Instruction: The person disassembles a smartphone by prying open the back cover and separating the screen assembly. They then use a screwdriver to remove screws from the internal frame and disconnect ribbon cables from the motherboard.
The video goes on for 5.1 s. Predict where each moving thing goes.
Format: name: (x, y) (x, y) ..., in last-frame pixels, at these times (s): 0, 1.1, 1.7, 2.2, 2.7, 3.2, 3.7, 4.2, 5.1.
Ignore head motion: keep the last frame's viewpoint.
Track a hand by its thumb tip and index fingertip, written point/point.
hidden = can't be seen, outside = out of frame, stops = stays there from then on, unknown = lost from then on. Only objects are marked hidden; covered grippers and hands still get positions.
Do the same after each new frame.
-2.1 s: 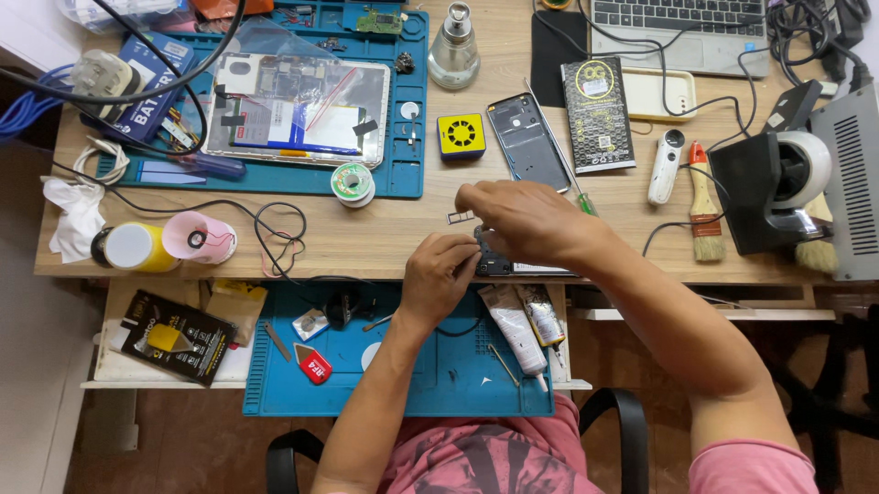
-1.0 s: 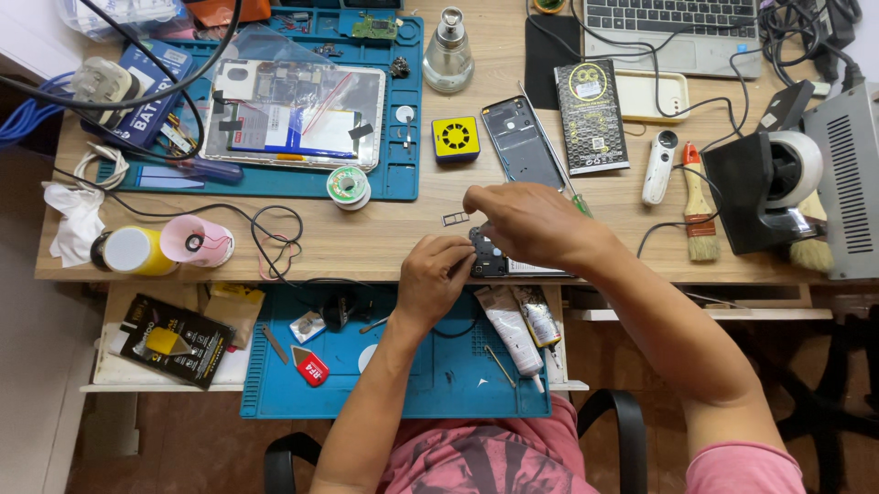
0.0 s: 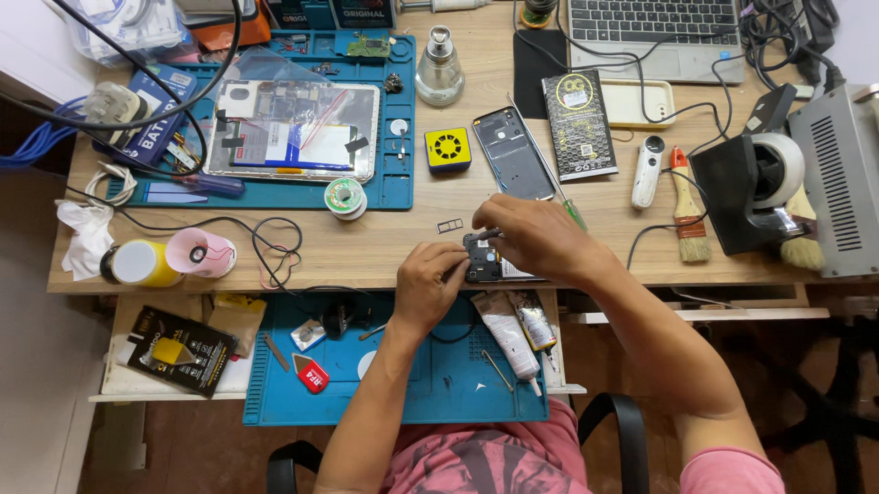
slim precision screwdriver: (490, 235) (620, 201) (548, 241) (509, 242) (471, 232) (480, 235) (480, 233) (482, 230) (490, 233)
left hand: (467, 256)/(469, 257) (518, 183)/(516, 188) (474, 228)/(472, 217) (481, 284)/(465, 235) stops
right hand: (491, 237)/(485, 225) (610, 205)/(620, 194) (547, 241)/(546, 236) (507, 243)/(507, 238) (483, 238)/(462, 222) (482, 237)/(472, 217) (488, 235)/(478, 219) (486, 234)/(479, 219) (495, 236)/(490, 224)

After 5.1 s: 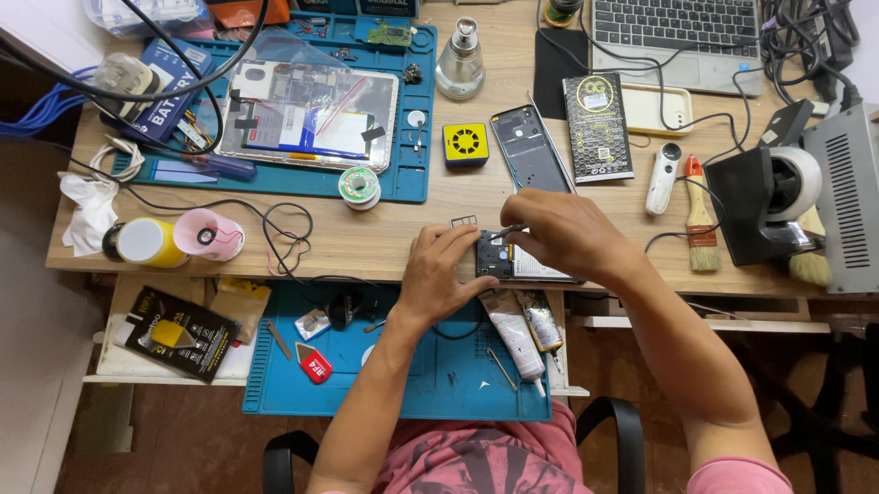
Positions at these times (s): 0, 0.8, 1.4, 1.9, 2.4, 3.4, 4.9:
slim precision screwdriver: (508, 231) (505, 247) (499, 247) (500, 255) (497, 256) hidden (488, 247)
left hand: (494, 279)/(479, 234) (475, 247)/(475, 244) (479, 254)/(480, 251) (478, 254)/(480, 252) (477, 252)/(480, 251) (513, 182)/(511, 180) (480, 284)/(475, 236)
right hand: (513, 234)/(509, 222) (509, 247)/(514, 241) (509, 246)/(513, 244) (511, 253)/(513, 256) (504, 256)/(507, 255) (499, 257)/(491, 242) (499, 259)/(487, 237)

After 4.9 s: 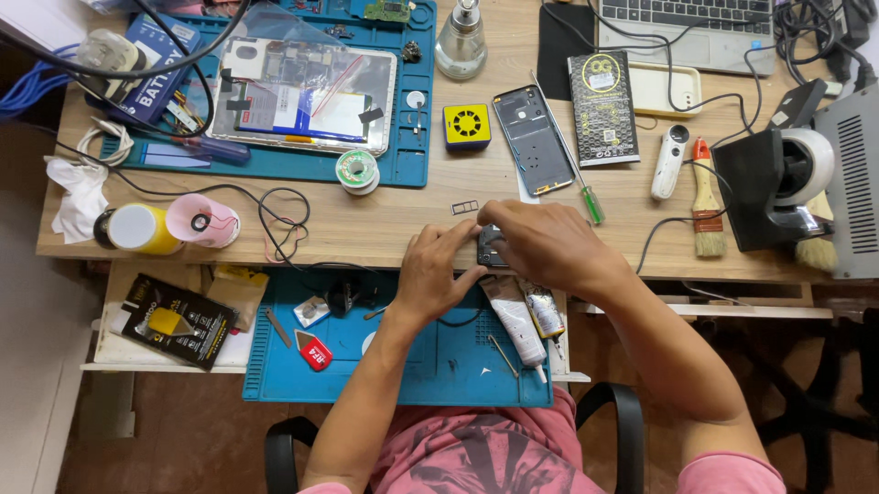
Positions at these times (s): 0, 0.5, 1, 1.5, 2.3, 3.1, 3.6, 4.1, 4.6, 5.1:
slim precision screwdriver: (490, 232) (495, 231) (500, 228) (513, 240) (509, 246) hidden hidden hidden hidden (496, 242)
left hand: (482, 269)/(476, 220) (487, 264)/(478, 220) (487, 266)/(481, 221) (484, 253)/(482, 236) (477, 245)/(478, 244) (471, 230)/(472, 231) (528, 157)/(530, 153) (470, 234)/(475, 219) (483, 262)/(480, 236) (478, 262)/(482, 236)
right hand: (502, 244)/(489, 221) (503, 237)/(493, 215) (501, 245)/(503, 221) (521, 246)/(520, 235) (515, 249)/(516, 243) (497, 250)/(483, 231) (492, 249)/(495, 244) (503, 245)/(490, 228) stops

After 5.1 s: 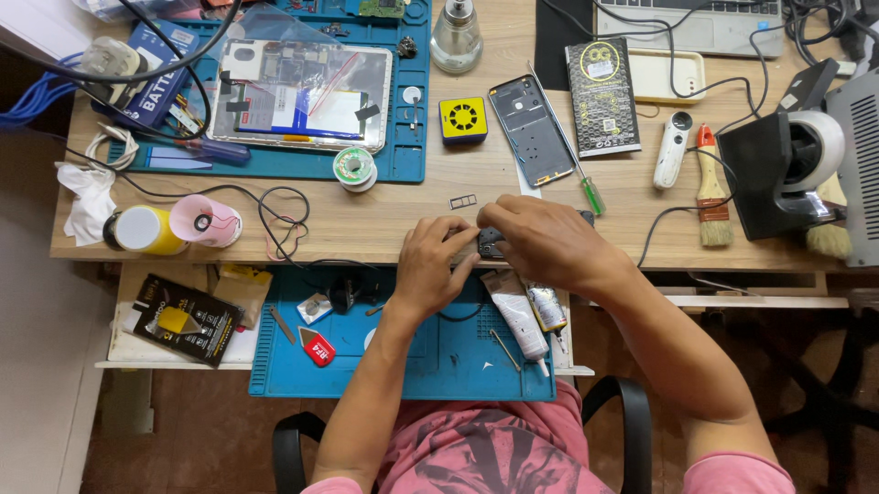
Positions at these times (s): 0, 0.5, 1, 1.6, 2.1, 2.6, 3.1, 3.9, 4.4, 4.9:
slim precision screwdriver: (492, 236) (491, 236) (504, 236) (512, 241) (509, 244) (500, 248) hidden hidden hidden (487, 241)
left hand: (477, 257)/(480, 231) (477, 256)/(480, 231) (476, 255)/(479, 231) (475, 243)/(474, 242) (476, 243)/(475, 244) (476, 243)/(475, 245) (466, 228)/(468, 230) (501, 143)/(515, 134) (466, 258)/(477, 223) (469, 261)/(475, 223)
right hand: (502, 241)/(487, 221) (500, 241)/(485, 219) (505, 243)/(504, 224) (517, 245)/(519, 238) (513, 251)/(515, 244) (508, 251)/(509, 246) (490, 244)/(474, 234) (501, 263)/(486, 235) (495, 255)/(480, 225) (498, 251)/(484, 228)

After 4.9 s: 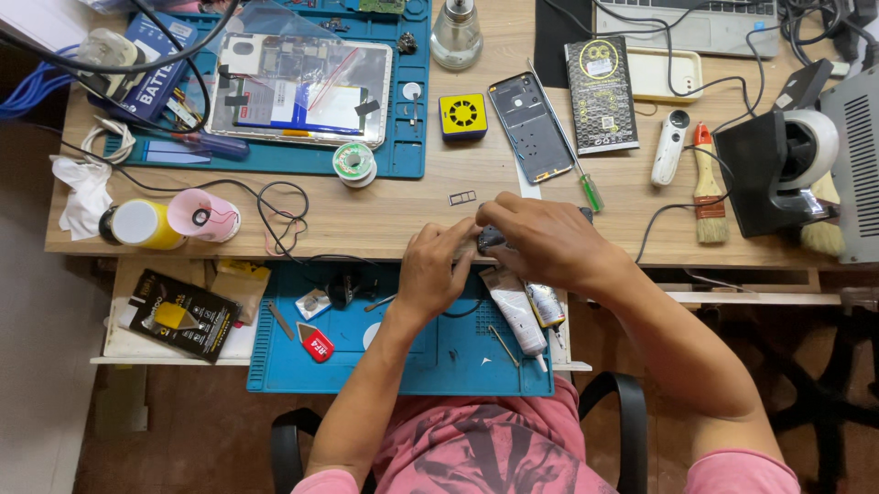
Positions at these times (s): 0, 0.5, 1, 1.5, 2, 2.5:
slim precision screwdriver: (488, 235) (490, 231) (492, 235) (510, 242) stops
left hand: (469, 255)/(475, 217) (470, 254)/(476, 219) (470, 253)/(477, 218) (479, 252)/(481, 230) (479, 243)/(482, 238) (479, 244)/(483, 237)
right hand: (499, 244)/(485, 221) (501, 247)/(490, 225) (503, 248)/(491, 224) (518, 248)/(516, 237) (520, 249)/(526, 243) (517, 249)/(523, 243)

